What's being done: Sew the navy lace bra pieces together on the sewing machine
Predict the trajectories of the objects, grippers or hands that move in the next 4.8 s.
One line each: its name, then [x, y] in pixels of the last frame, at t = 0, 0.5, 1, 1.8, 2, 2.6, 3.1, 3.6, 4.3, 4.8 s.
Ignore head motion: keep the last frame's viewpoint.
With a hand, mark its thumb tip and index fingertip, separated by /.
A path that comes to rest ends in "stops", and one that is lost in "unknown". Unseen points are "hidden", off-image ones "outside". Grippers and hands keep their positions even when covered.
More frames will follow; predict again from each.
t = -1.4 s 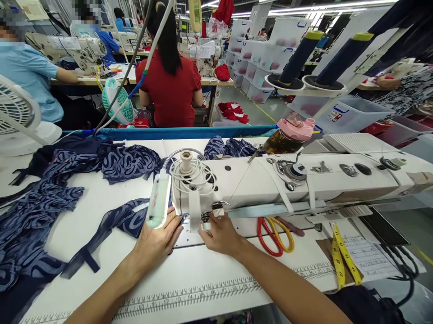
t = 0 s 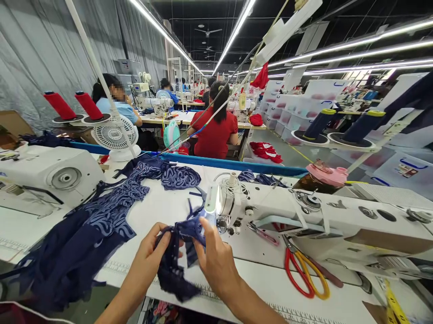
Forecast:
navy lace bra piece: [181, 243] [187, 257] [190, 255] [192, 257] stops
left hand: [172, 230]/[172, 237] [182, 240]/[181, 238] [186, 244]/[184, 242] [189, 247]/[192, 250] [191, 248]/[193, 252] [195, 245]/[197, 244] [196, 246]/[199, 246] [192, 246]/[194, 247] stops
right hand: [199, 239]/[196, 225] [209, 243]/[196, 238] [201, 248]/[202, 254] [202, 247]/[200, 241] [201, 245]/[199, 248] [203, 246]/[198, 247] [203, 247]/[200, 248] [205, 247]/[199, 248] [203, 244]/[198, 245] [204, 245]/[200, 248]

